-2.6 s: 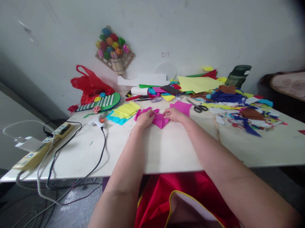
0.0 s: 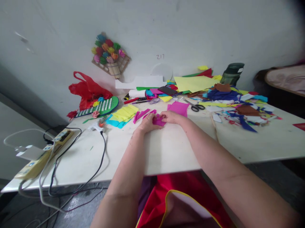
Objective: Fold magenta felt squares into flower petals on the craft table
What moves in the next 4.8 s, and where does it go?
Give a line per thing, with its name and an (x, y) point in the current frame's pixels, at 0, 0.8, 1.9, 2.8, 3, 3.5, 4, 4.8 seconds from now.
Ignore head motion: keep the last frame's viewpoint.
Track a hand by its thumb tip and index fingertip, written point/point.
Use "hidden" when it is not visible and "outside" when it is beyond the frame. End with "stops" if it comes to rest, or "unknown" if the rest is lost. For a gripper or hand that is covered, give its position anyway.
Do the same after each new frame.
left hand: (162, 128)/(157, 119) (158, 123)/(158, 120) (158, 122)/(157, 118) (156, 119)/(157, 115) (156, 119)/(157, 115) (158, 122)/(155, 113) (158, 124)/(154, 114) (154, 123)/(155, 116)
right hand: (163, 121)/(159, 119) (167, 112)/(165, 112) unknown

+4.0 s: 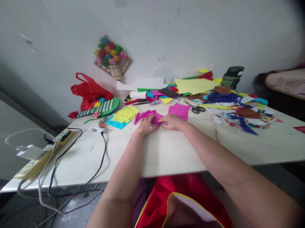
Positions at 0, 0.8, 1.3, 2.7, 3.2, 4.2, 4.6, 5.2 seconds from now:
left hand: (158, 126)/(155, 116) (155, 125)/(156, 117) (155, 122)/(156, 121) (155, 123)/(155, 120) (154, 122)/(155, 122) (154, 122)/(154, 122) (153, 122)/(154, 121) (157, 125)/(161, 119)
right hand: (162, 125)/(157, 122) (160, 123)/(157, 124) (166, 119)/(159, 117) (162, 121)/(160, 122) (162, 120)/(162, 121) (163, 118)/(163, 119) (163, 119)/(160, 117) (170, 113)/(164, 112)

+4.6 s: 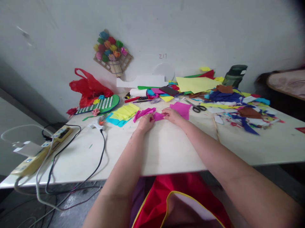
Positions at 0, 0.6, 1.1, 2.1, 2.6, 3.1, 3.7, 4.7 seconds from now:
left hand: (153, 120)/(154, 120) (157, 123)/(161, 117) (163, 125)/(161, 117) (145, 116)/(148, 114) (147, 115)/(148, 111) (148, 114)/(149, 112) (150, 116)/(152, 113) (156, 121)/(154, 116)
right hand: (163, 117)/(160, 115) (170, 111)/(164, 111) (164, 119)/(157, 115) (154, 129)/(154, 118) (153, 129)/(152, 120) (151, 132)/(151, 121) (162, 119)/(155, 117) (161, 120)/(162, 118)

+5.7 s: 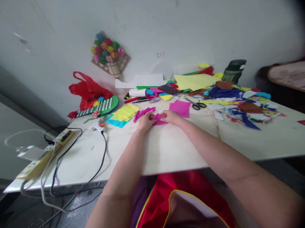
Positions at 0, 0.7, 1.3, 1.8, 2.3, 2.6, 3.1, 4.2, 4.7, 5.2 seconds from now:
left hand: (156, 120)/(153, 117) (156, 120)/(153, 119) (156, 120)/(153, 119) (153, 122)/(153, 120) (148, 121)/(150, 118) (150, 122)/(151, 120) (149, 122)/(150, 121) (149, 120)/(154, 117) (156, 123)/(159, 121) (157, 123)/(161, 121)
right hand: (160, 120)/(159, 116) (160, 118)/(160, 118) (160, 120)/(159, 119) (161, 120)/(158, 121) (161, 120)/(158, 122) (161, 120)/(158, 122) (160, 121)/(158, 123) (160, 121)/(158, 123) (167, 116)/(161, 116) (166, 119)/(164, 119)

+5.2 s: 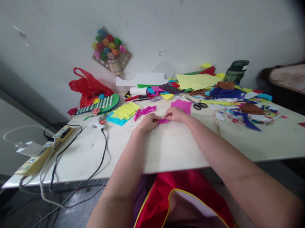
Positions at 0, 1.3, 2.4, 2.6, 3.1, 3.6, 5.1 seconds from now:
small magenta folded square: (163, 120) (164, 121) (163, 120) (163, 120) (163, 120) (159, 114) (158, 117)
left hand: (158, 121)/(162, 120) (161, 122)/(163, 122) (159, 120)/(161, 120) (159, 120)/(161, 120) (161, 121)/(157, 119) (160, 115)/(156, 113) (155, 112)/(160, 116)
right hand: (167, 118)/(165, 118) (168, 118)/(164, 119) (166, 117)/(163, 117) (167, 116)/(163, 116) (165, 115)/(162, 115) (166, 105)/(165, 108) (161, 114)/(163, 115)

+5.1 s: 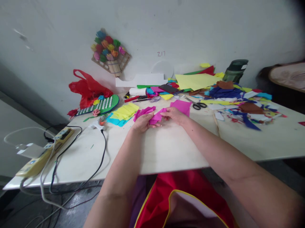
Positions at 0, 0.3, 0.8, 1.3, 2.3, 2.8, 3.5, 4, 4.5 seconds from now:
left hand: (154, 113)/(159, 117) (156, 114)/(160, 117) (158, 114)/(159, 116) (158, 115)/(160, 118) (159, 116)/(159, 119) (160, 117)/(159, 119) (160, 117)/(158, 120) (159, 116)/(157, 119) (154, 110)/(154, 115)
right hand: (160, 114)/(163, 115) (160, 114)/(162, 116) (160, 114)/(162, 115) (162, 114)/(159, 109) (161, 110)/(164, 114) (158, 114)/(163, 116) (159, 113)/(163, 116) stops

